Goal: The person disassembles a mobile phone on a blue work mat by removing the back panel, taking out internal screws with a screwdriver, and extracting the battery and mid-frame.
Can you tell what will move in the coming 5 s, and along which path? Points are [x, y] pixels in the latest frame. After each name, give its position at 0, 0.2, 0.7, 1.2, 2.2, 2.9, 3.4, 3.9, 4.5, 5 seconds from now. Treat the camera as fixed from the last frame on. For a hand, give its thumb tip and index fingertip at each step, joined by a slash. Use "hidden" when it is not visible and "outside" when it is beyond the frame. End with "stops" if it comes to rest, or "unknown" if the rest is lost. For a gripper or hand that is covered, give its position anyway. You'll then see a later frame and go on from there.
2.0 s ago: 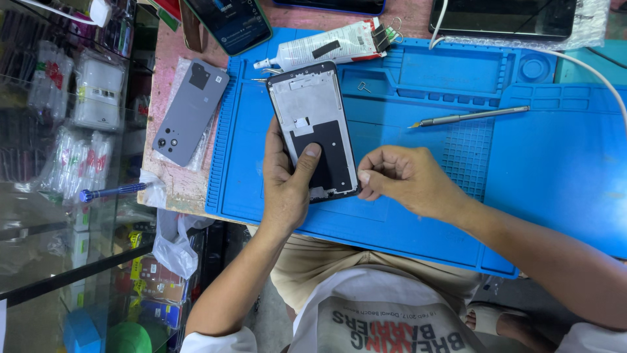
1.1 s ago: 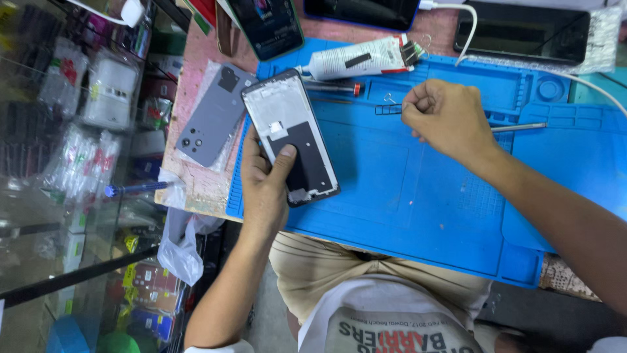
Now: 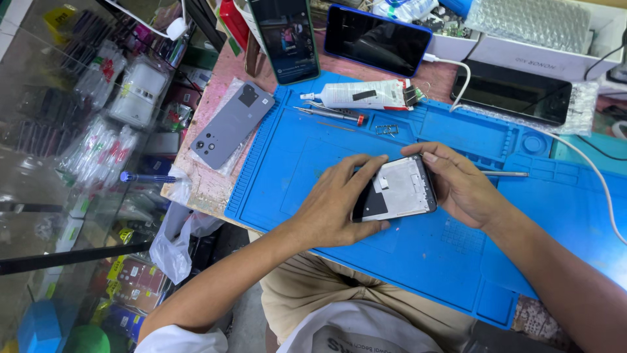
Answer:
silver phone chassis: [392, 190] [389, 181] [301, 148] [232, 153] [325, 166] [366, 151] [354, 170] [364, 174] [368, 171] [375, 176]
black phone mid-frame: [429, 184] [409, 202] [378, 199] [368, 181] [307, 141] stops
yellow-edged phone battery: hidden hidden [303, 141] [236, 145] [328, 158] [374, 160] [365, 182] [374, 185] [376, 183] [387, 183]
left hand: [385, 229]/[385, 155] [384, 223]/[374, 147] [273, 143]/[323, 132] [195, 150]/[255, 127] [293, 148]/[349, 145] [292, 148]/[351, 140] [310, 158]/[379, 140] [329, 165]/[393, 152] [327, 157]/[391, 152] [338, 160]/[394, 153]
right hand: [432, 155]/[407, 153] [426, 161]/[409, 156] [423, 169]/[409, 163] [419, 155]/[408, 148] [389, 200]/[393, 178] [417, 185]/[409, 174] [386, 197]/[398, 174] [395, 186]/[400, 183] [397, 179]/[405, 174] [399, 175]/[405, 175]

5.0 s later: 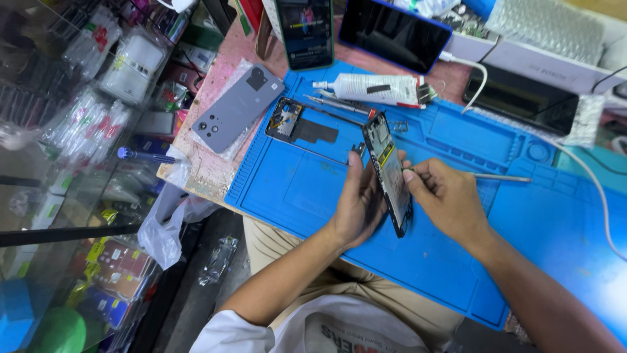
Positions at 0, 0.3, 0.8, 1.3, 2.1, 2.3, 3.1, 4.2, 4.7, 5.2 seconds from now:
silver phone chassis: [388, 174] [394, 174] [393, 178] [380, 178] [230, 142] [242, 142] [245, 132] stops
black phone mid-frame: [316, 132] [316, 132] [316, 132] [316, 132] [316, 132] [316, 132] [316, 132] [316, 132] [316, 132] [317, 112]
yellow-edged phone battery: [394, 182] [399, 172] [396, 181] [413, 168] [470, 174] [466, 169] [414, 164] [389, 194] [386, 182] [386, 182]
left hand: [349, 154]/[403, 153] [401, 190]/[400, 149] [433, 204]/[376, 132] [420, 204]/[374, 136] [220, 120]/[220, 110] [242, 134]/[219, 115] [435, 198]/[433, 191] [185, 174]/[180, 179] [172, 174]/[171, 179] [150, 172]/[148, 169]
right hand: [407, 175]/[412, 175] [410, 177]/[411, 174] [408, 181]/[421, 186] [442, 169]/[452, 166] [537, 150]/[432, 165] [519, 152]/[434, 150] [460, 163]/[415, 162] [372, 207]/[379, 161] [438, 104]/[448, 99] [328, 139]/[335, 132]

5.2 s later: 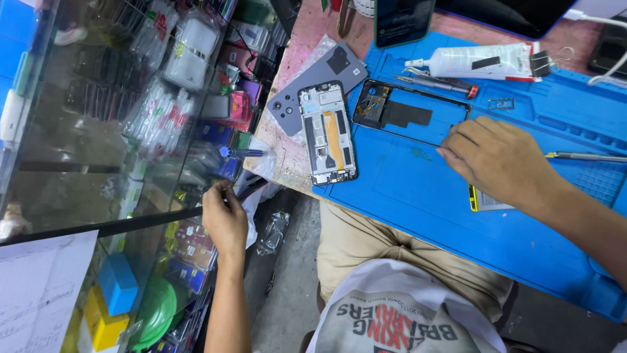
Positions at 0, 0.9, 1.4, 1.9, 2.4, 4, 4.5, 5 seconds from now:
silver phone chassis: [327, 133] [329, 131] [332, 104] [322, 124] stops
black phone mid-frame: [411, 115] [489, 106] [365, 122] [358, 117] stops
dark maroon smartphone: [609, 51] [609, 51] [609, 51] [609, 51] [609, 51] [576, 94] [564, 97] outside
left hand: [227, 188]/[224, 185] [358, 163]/[315, 145] [337, 140]/[305, 112] [221, 219]/[228, 215] [248, 190]/[242, 194] outside outside outside
right hand: [441, 157]/[451, 149] [533, 161]/[546, 159] [424, 130]/[427, 119] [525, 156]/[531, 140] [616, 279]/outside outside outside outside

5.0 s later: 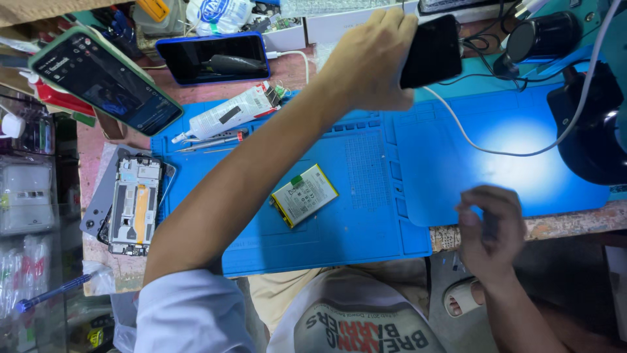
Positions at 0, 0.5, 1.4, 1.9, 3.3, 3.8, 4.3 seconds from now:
dark maroon smartphone: [411, 54] [295, 156] [268, 205] [235, 229] [223, 232] [226, 195] [213, 210]
left hand: [406, 91]/[405, 30] [291, 159]/[271, 133] [199, 168]/[270, 150] [185, 202]/[240, 187] [173, 201]/[246, 187] [258, 210]/[221, 171] [205, 218]/[245, 170]
right hand: [467, 208]/[471, 194] [334, 143]/[288, 144] [296, 182]/[283, 188] [268, 239]/[281, 222] [294, 258]/[269, 220] [278, 239]/[275, 205] [272, 266]/[259, 208]

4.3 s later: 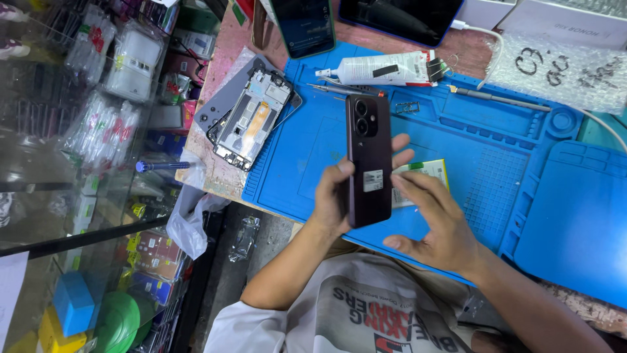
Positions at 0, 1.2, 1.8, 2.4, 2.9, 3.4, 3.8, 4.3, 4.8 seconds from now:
dark maroon smartphone: [369, 161] [378, 174] [382, 174] [391, 169] [346, 164] [348, 156] [356, 154] [360, 156] [365, 163]
maroon back panel with gray inside: [370, 161] [378, 174] [382, 174] [436, 164] [577, 94] [551, 81] [557, 90] stops
left hand: [347, 163]/[390, 132] [338, 174]/[405, 149] [343, 172]/[405, 144] [379, 167]/[396, 132] [311, 147]/[363, 132] [336, 165]/[349, 123] [323, 157]/[369, 126] [328, 152]/[371, 128] [340, 162]/[380, 138]
right hand: [385, 238]/[400, 178] [408, 202]/[414, 186] [408, 205]/[417, 176] [435, 216]/[429, 166] [588, 116]/[614, 76] [530, 122]/[535, 108] [397, 189]/[394, 162] [411, 169]/[408, 148] [421, 163]/[416, 141]

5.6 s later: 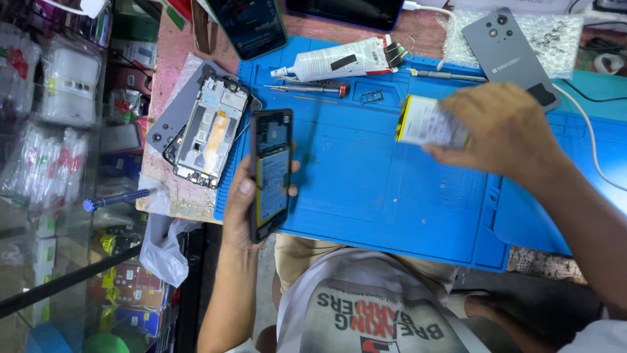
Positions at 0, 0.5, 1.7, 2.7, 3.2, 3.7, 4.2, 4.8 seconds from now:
yellow-edged phone battery: [433, 123] [445, 97] stops
dark maroon smartphone: [271, 175] [372, 180] [372, 148] [347, 159] [331, 178] [338, 175] [365, 183] [365, 181]
left hand: [249, 182]/[271, 141] [362, 218]/[363, 174] [336, 153]/[290, 116] [376, 147]/[306, 111] [361, 167]/[295, 132] [366, 165]/[306, 127] [390, 180]/[333, 124] [388, 197]/[341, 129]
right hand: [430, 151]/[445, 110] [432, 133]/[428, 108] [393, 175]/[390, 161] [398, 202]/[379, 178] [382, 221]/[364, 199] [379, 211]/[369, 192] [392, 172]/[388, 163] [400, 166]/[388, 170]

